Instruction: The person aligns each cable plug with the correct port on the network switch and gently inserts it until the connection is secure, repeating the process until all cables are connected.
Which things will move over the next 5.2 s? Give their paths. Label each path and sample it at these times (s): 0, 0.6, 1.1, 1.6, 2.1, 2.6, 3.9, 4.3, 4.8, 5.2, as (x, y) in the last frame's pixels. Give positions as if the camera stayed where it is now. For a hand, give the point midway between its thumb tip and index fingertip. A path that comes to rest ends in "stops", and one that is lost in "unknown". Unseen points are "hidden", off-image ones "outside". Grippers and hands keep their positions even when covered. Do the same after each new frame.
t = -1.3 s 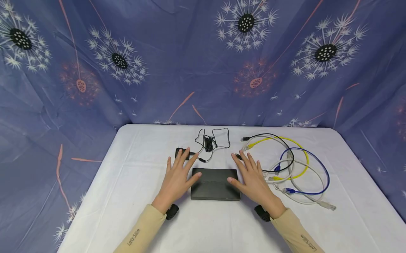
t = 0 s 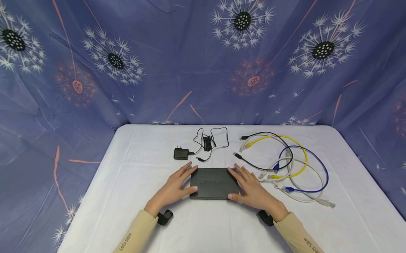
dark gray network switch: (214, 183) (214, 183) (214, 183) (215, 183) (215, 181) (215, 176) (214, 163) (215, 158) (211, 157) (208, 155)
left hand: (200, 177) (202, 183) (203, 185) (203, 184) (202, 180) (202, 175) (200, 158) (201, 157) (200, 153) (200, 149)

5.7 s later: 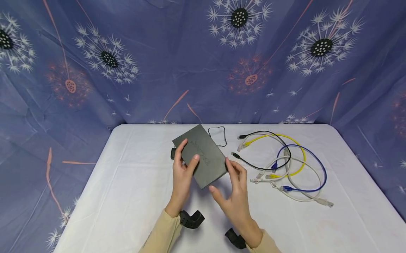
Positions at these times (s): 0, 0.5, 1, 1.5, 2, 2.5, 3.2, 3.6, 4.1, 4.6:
dark gray network switch: (201, 156) (198, 158) (194, 159) (192, 161) (189, 163) (185, 164) (181, 165) (177, 166) (176, 168) (174, 168)
left hand: (195, 147) (195, 147) (193, 148) (191, 150) (190, 152) (187, 153) (183, 154) (180, 155) (179, 157) (177, 157)
right hand: (223, 173) (217, 182) (212, 189) (211, 191) (215, 186) (218, 174) (221, 159) (222, 155) (218, 154) (215, 154)

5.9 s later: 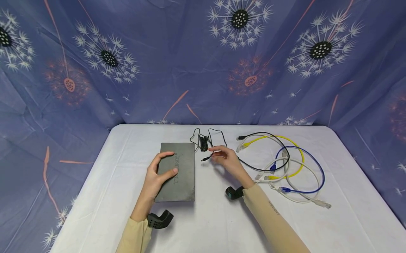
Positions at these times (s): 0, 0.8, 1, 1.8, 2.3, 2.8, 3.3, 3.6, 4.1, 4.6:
dark gray network switch: (176, 171) (181, 172) (182, 172) (187, 174) (189, 175) (190, 176) (192, 178) stops
left hand: (179, 160) (184, 161) (185, 161) (190, 162) (192, 163) (193, 164) (195, 165) stops
right hand: (215, 155) (226, 151) (227, 153) (230, 153) (229, 154) (226, 154) stops

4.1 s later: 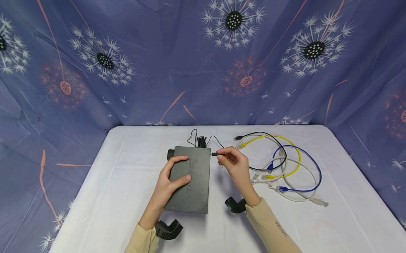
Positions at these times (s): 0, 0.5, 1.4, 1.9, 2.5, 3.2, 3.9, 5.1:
right hand: (221, 156) (221, 156) (222, 158) (222, 158) (221, 157) (228, 154) (238, 154) (243, 160)

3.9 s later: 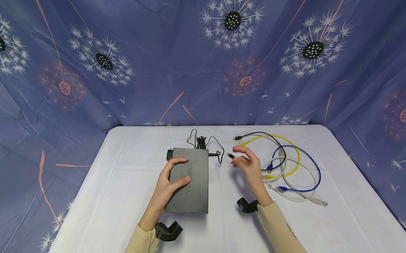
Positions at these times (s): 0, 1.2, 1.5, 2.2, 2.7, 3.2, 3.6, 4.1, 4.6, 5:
black ethernet cable: (285, 155) (285, 155) (285, 155) (286, 152) (284, 150) (286, 148) (286, 147) (280, 145) (282, 151) (282, 152)
right hand: (237, 154) (242, 160) (243, 160) (245, 160) (249, 157) (250, 155) (248, 155) (243, 158) (239, 160) (233, 164)

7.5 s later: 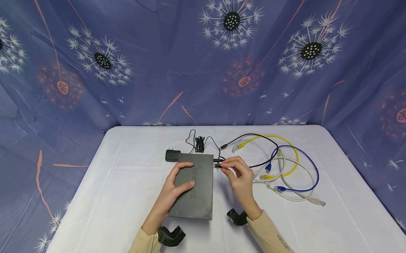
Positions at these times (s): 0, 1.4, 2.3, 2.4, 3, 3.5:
dark gray network switch: (193, 186) (196, 185) (195, 182) (194, 181) (191, 180) (189, 179)
black ethernet cable: (277, 147) (277, 148) (276, 147) (273, 144) (259, 144) (256, 144)
right hand: (225, 168) (225, 165) (224, 164) (224, 163) (231, 165) (243, 165)

